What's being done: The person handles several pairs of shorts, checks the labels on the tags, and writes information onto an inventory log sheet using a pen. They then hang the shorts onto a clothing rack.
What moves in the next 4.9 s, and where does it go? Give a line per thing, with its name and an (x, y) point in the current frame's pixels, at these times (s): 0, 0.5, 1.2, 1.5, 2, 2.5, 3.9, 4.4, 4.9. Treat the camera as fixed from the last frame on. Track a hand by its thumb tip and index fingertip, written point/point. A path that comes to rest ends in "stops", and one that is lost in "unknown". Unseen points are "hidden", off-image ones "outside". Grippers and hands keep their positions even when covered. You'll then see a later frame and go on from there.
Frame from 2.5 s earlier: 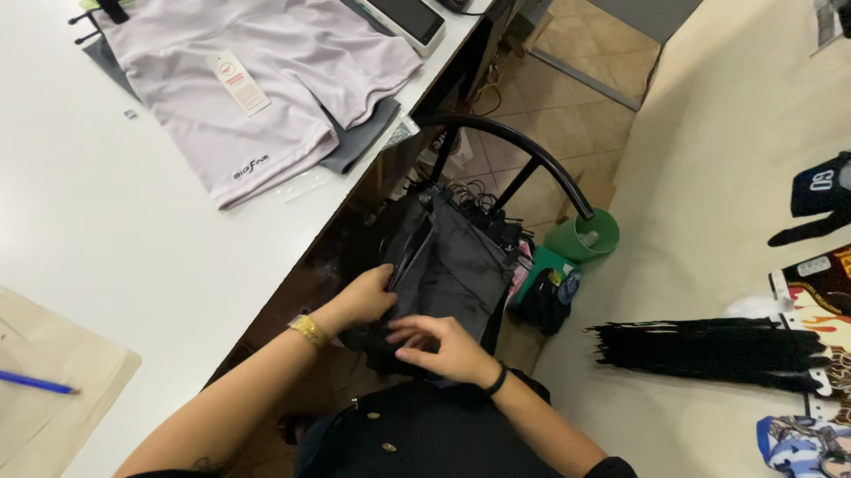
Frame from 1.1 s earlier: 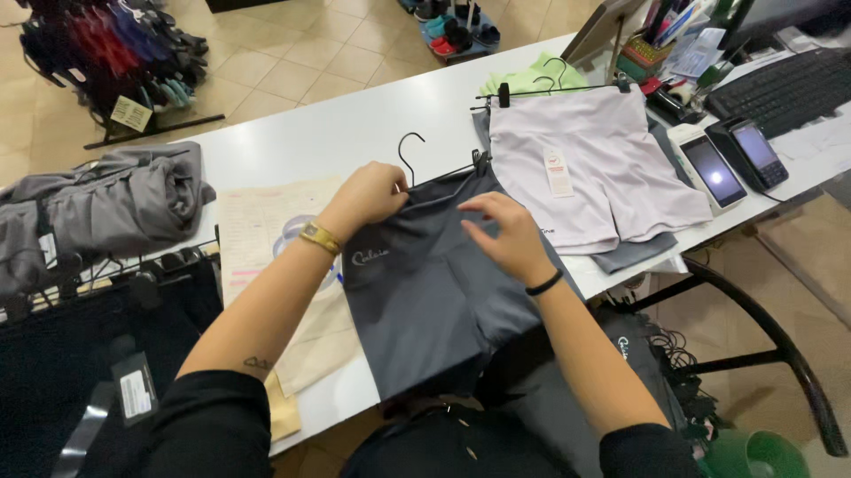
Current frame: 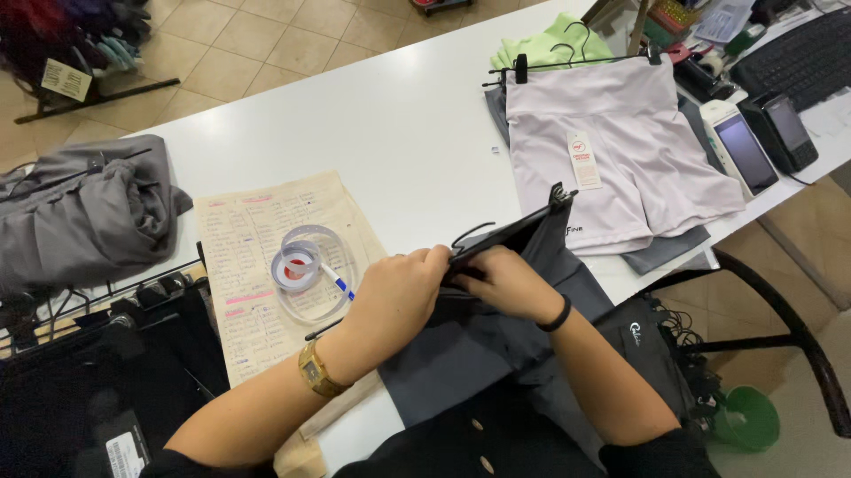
blue-gray shorts on hanger: (485, 332) (480, 322) (486, 331) (485, 333) (487, 333) (472, 295) (490, 287) (486, 298) (487, 294)
roll of white label stickers: (296, 268) (296, 268) (296, 268) (296, 268) (296, 268) (296, 268) (315, 307) (267, 312) (267, 312)
left hand: (432, 274)/(438, 267) (440, 253)/(439, 245) (426, 290)/(431, 252) (425, 285)/(432, 252) (442, 268)/(442, 249) (428, 212)/(429, 202) (309, 317)/(312, 299) (390, 299)/(365, 250) (405, 222)/(388, 220)
right hand: (452, 274)/(469, 284) (493, 256)/(487, 217) (459, 247)/(456, 198) (466, 239)/(460, 202) (477, 244)/(467, 209) (520, 274)/(505, 265) (502, 256)/(507, 241) (534, 258)/(537, 251) (580, 289)/(587, 275)

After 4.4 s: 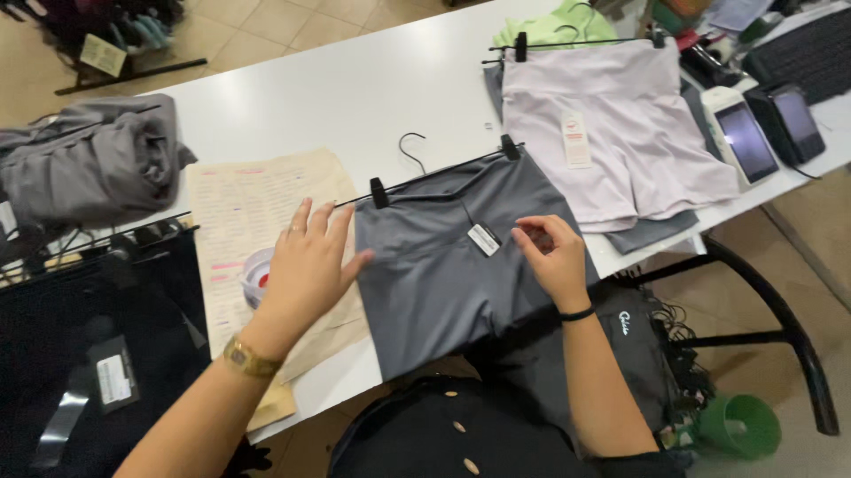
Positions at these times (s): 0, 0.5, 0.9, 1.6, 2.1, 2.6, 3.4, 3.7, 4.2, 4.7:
blue-gray shorts on hanger: (465, 266) (467, 262) (468, 260) (682, 145) (609, 138) (652, 154) stops
long heather-gray shorts on hanger: (605, 365) (605, 365) (605, 365) (605, 365) (605, 365) (590, 380) (687, 434) (690, 441) outside outside
left hand: (369, 257)/(348, 209) (394, 189)/(377, 187) (404, 224)/(399, 209) (642, 65)/(629, 29) (559, 75)/(546, 55) (652, 156)/(666, 130) (678, 426)/(684, 400) (642, 395)/(621, 395) outside/(652, 474) outside/(650, 445)
right hand: (514, 230)/(518, 223) (558, 263)/(567, 250) (561, 262)/(566, 257) (689, 353)/(685, 348) (689, 419)/(685, 416) (670, 374)/(674, 374) (765, 426)/(751, 419) (821, 477)/(803, 468) outside (743, 475)/(730, 468)

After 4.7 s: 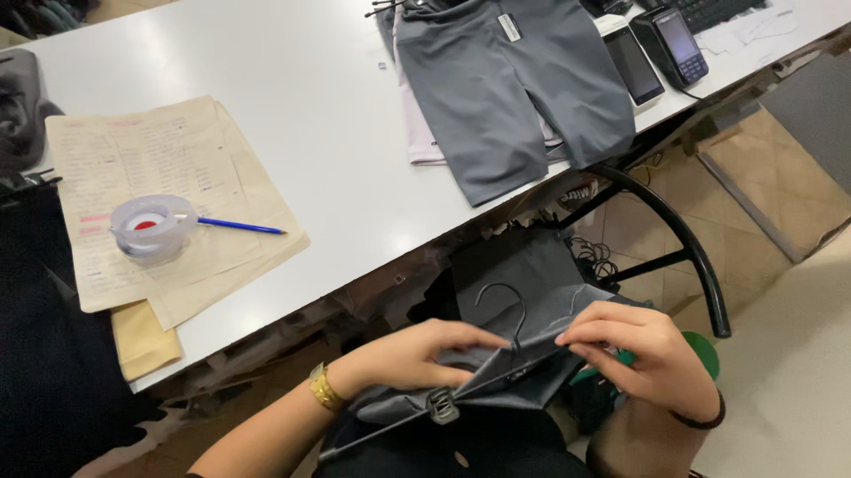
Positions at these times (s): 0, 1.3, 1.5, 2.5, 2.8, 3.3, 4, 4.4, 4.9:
long heather-gray shorts on hanger: (492, 385) (448, 369) (437, 370) (381, 349) (399, 337) (377, 204) (375, 174) (361, 161) (370, 163)
left hand: (480, 378)/(502, 339) (448, 361)/(450, 280) (456, 360)/(441, 254) (399, 270)/(423, 227) (405, 247)/(447, 203) outside (308, 21)/outside (261, 33)/(284, 7) (185, 14)/(189, 7)
right hand: (573, 349)/(562, 344) (497, 291)/(493, 295) (464, 302)/(459, 304) (449, 369)/(411, 372) (545, 276)/(575, 210) (505, 154)/(497, 153) (449, 74)/(454, 82) (430, 78)/(440, 54) (336, 86)/(349, 76)

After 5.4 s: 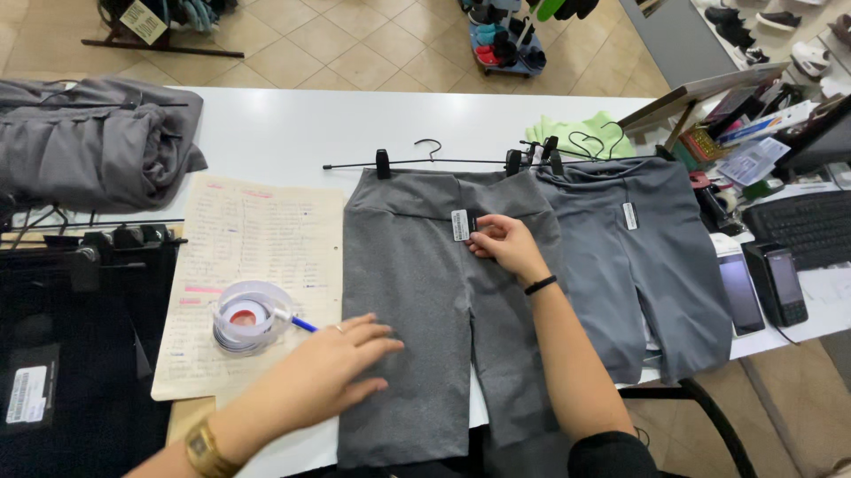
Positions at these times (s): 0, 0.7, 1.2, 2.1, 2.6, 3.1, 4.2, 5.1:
long heather-gray shorts on hanger: (452, 305) (448, 304) (442, 300) (758, 306) (648, 278) stops
short gray shorts on hanger: outside outside outside outside outside outside (533, 473) outside
left hand: (386, 386)/(400, 349) (424, 412)/(432, 347) (420, 402)/(428, 347) (411, 372)/(421, 319) (370, 330)/(345, 272) (366, 342)/(355, 292) outside outside
right hand: (472, 238)/(473, 228) (469, 232)/(478, 229) (465, 153)/(464, 153) outside (637, 154)/(640, 140) (656, 206)/(650, 192) outside outside

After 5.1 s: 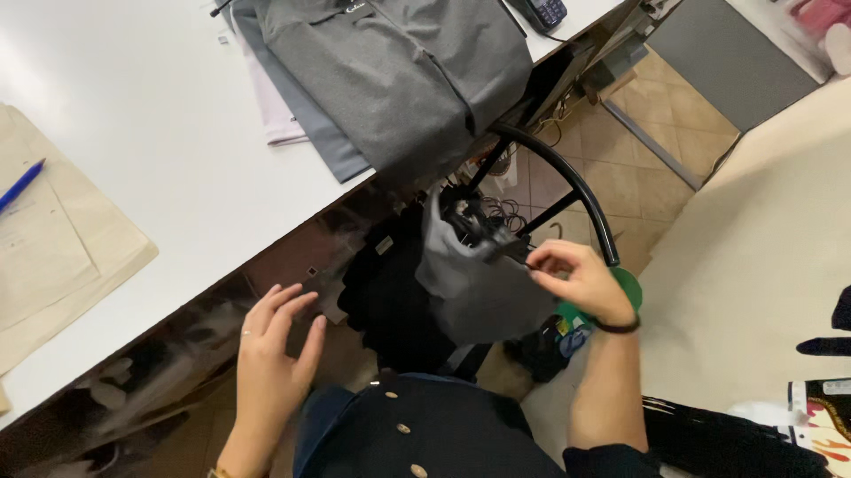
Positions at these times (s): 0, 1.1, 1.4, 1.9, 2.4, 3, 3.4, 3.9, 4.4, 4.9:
short gray shorts on hanger: (479, 279) (326, 241) (230, 187) (272, 177) (227, 182) (234, 200) (228, 176) (216, 153) (257, 159) (218, 144)
left hand: (320, 320)/(313, 296) (235, 294)/(235, 292) (182, 318)/(179, 304) (68, 287)/(87, 272) (163, 145)/(154, 135) (195, 199)/(201, 203) (175, 160)/(166, 150) (74, 117)/(67, 89) outside outside
right hand: (528, 269)/(525, 265) (433, 112)/(432, 103) (322, 80)/(316, 76) (301, 71)/(296, 74) (241, 73)/(234, 42) (242, 182)/(237, 170) (226, 130)/(219, 119) (188, 50)/(182, 41) (190, 98)/(161, 67) (47, 246)/(57, 246)

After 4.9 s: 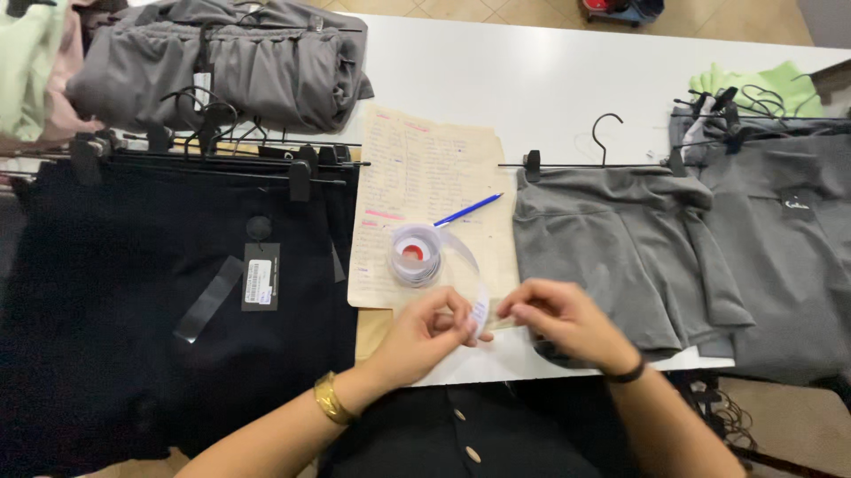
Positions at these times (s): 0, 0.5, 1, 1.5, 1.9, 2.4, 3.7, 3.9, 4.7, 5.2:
roll of white label stickers: (415, 255) (412, 256) (412, 248) (409, 249) (418, 257) (460, 320) (460, 322) (458, 322) (403, 219) (409, 222)
left hand: (476, 325)/(463, 323) (484, 303)/(493, 278) (473, 256)/(485, 238) (472, 264)/(481, 243) (429, 291)/(448, 228) (454, 331)/(480, 301) (456, 331)/(477, 305) (456, 330)/(476, 303) (466, 277)/(480, 252) (452, 312)/(459, 254)
right hand: (517, 298)/(516, 298) (500, 334)/(495, 313) (513, 330)/(501, 284) (525, 324)/(511, 308) (526, 331)/(512, 315) (533, 348)/(519, 337) (534, 355)/(522, 349) (535, 355)/(523, 349) (493, 286)/(488, 266) (514, 293)/(511, 283)

